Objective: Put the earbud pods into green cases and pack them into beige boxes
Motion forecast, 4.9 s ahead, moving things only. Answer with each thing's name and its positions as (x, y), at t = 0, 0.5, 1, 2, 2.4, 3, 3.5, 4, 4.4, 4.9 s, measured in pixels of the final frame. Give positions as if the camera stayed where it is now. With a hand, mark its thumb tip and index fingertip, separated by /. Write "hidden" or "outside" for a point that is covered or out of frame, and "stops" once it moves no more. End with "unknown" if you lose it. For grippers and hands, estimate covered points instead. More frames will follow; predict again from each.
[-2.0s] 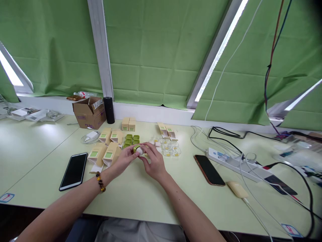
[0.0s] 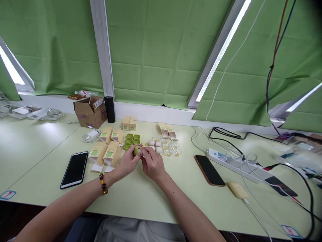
green case: (137, 151) (137, 151) (137, 151) (141, 152) (142, 150) (137, 146) (136, 144) (135, 144) stops
white earbud pod: (141, 153) (139, 153) (139, 153) (142, 150) hidden hidden hidden (138, 145) (135, 144) (135, 146)
clear plastic cover: (168, 152) (168, 152) (168, 152) (168, 152) (168, 152) (168, 152) (168, 150) (161, 148) (147, 147) (145, 147)
left hand: (142, 152)/(143, 145) (145, 155)/(145, 146) (142, 152)/(143, 149) (135, 147)/(137, 142) (137, 155)/(143, 144) (140, 151)/(138, 141) (138, 146)/(136, 144) (136, 145)/(137, 145) (130, 142)/(133, 144) (131, 143)/(135, 145)
right hand: (143, 156)/(138, 146) (143, 156)/(139, 146) (141, 156)/(140, 145) (139, 155)/(142, 146) (145, 148)/(146, 157) (150, 146)/(148, 152) (171, 149)/(167, 148) (163, 145)/(162, 147) (151, 143)/(151, 146) (150, 146)/(148, 143)

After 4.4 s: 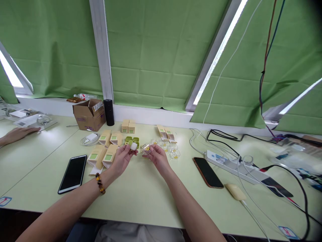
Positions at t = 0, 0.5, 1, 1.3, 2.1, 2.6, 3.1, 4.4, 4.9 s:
green case: (132, 145) (132, 146) (130, 145) (130, 145) (130, 145) (133, 147) (137, 150) (141, 152) (139, 149)
white earbud pod: (134, 147) (134, 149) (132, 147) (132, 147) (133, 147) (136, 150) (140, 154) hidden (140, 153)
clear plastic cover: (146, 150) (144, 150) (147, 151) (145, 152) (144, 153) (143, 158) (142, 159) (142, 157) (140, 155)
left hand: (130, 145)/(132, 147) (130, 146)/(134, 148) (128, 144)/(131, 146) (128, 145)/(130, 147) (129, 147)/(132, 148) (133, 148)/(135, 149) (138, 151)/(139, 149) (142, 158)/(139, 147) (138, 150)/(136, 147)
right hand: (150, 146)/(150, 149) (149, 149)/(147, 145) (143, 154)/(150, 144) (143, 156)/(145, 147) (150, 149)/(148, 146) (144, 151)/(141, 155) (143, 153)/(141, 155) (146, 151)/(144, 152) (146, 151)/(144, 147)

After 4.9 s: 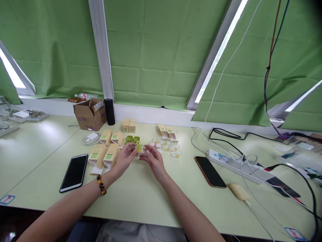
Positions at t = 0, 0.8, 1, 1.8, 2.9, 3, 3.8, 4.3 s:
green case: (140, 149) (141, 150) (142, 149) (145, 148) (143, 163) (144, 164) (146, 168) (144, 168)
white earbud pod: (141, 153) (142, 153) (142, 153) (149, 150) hidden hidden hidden hidden
clear plastic cover: (141, 154) (141, 155) (142, 153) (148, 151) (143, 167) (144, 168) (145, 172) (144, 173)
beige box: (163, 130) (163, 130) (163, 130) (163, 130) (162, 129) (162, 129) (157, 118) (146, 127)
left hand: (138, 149)/(136, 146) (141, 152)/(137, 147) (138, 151)/(137, 146) (134, 148)/(135, 147) (146, 170)/(147, 160) (147, 172)/(148, 161) (147, 176)/(148, 165) (142, 158)/(141, 151)
right hand: (147, 150)/(145, 146) (138, 158)/(142, 144) (142, 154)/(144, 144) (153, 148)/(149, 144) (165, 138)/(161, 136) (164, 137)/(160, 137) (158, 129)/(155, 125) (147, 153)/(145, 139)

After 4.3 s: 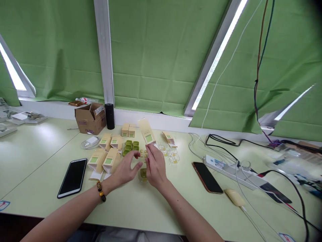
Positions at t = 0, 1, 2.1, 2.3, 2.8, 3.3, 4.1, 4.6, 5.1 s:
beige box: (147, 133) (138, 147) (144, 158) (144, 160) (153, 146) (149, 149) (147, 150) (143, 151) (142, 151)
left hand: (142, 163)/(141, 156) (135, 153)/(129, 149) (135, 161)/(138, 156) (136, 161)/(137, 154) (131, 151)/(127, 145) (132, 152)/(130, 146) (132, 154)/(129, 147) (138, 158)/(141, 151) (138, 156)/(139, 151)
right hand: (147, 158)/(145, 145) (151, 157)/(150, 149) (148, 163)/(148, 156) (147, 164)/(148, 153) (154, 153)/(161, 142) (155, 151)/(156, 147) (153, 151)/(154, 147) unknown

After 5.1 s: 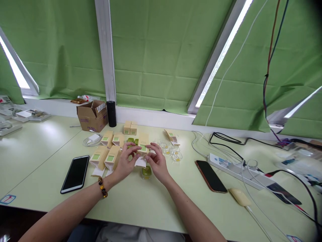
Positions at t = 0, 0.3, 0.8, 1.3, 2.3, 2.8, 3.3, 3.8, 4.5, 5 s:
beige box: (143, 148) (143, 148) (145, 148) (143, 147) (142, 147) (142, 147) (142, 147) (144, 146) (135, 145) (134, 146)
left hand: (139, 153)/(141, 149) (139, 154)/(141, 149) (144, 162)/(143, 145) (139, 154)/(139, 148) (140, 156)/(139, 149) (140, 155)/(139, 150) (139, 155)/(139, 152) (140, 159)/(141, 152) (134, 148)/(129, 142) (133, 148)/(128, 141)
right hand: (146, 155)/(146, 147) (146, 155)/(146, 148) (148, 153)/(148, 146) (146, 156)/(145, 148) (144, 157)/(144, 148) (144, 156)/(144, 149) (144, 156)/(144, 150) (147, 154)/(155, 141) (147, 160)/(146, 151) (147, 174)/(144, 164)

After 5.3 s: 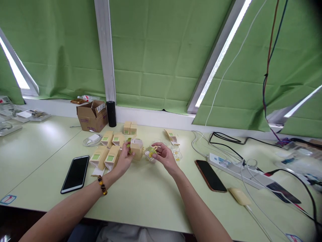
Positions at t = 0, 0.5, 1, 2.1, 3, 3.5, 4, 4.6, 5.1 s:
green case: (152, 152) (154, 147) (156, 147) (147, 155) (141, 162) stops
white earbud pod: (148, 155) (150, 149) (152, 147) hidden hidden hidden hidden hidden hidden
clear plastic cover: (148, 155) (149, 150) (152, 148) (145, 158) hidden hidden hidden hidden hidden
beige box: (136, 149) (138, 153) (141, 158) (141, 164) stops
right hand: (151, 154)/(152, 147) (153, 151)/(155, 144) (157, 147)/(159, 143) (146, 160)/(147, 151) (144, 160)/(141, 161) (143, 160)/(140, 160) (144, 160)/(141, 162) (151, 154)/(150, 151) (146, 159)/(148, 150)

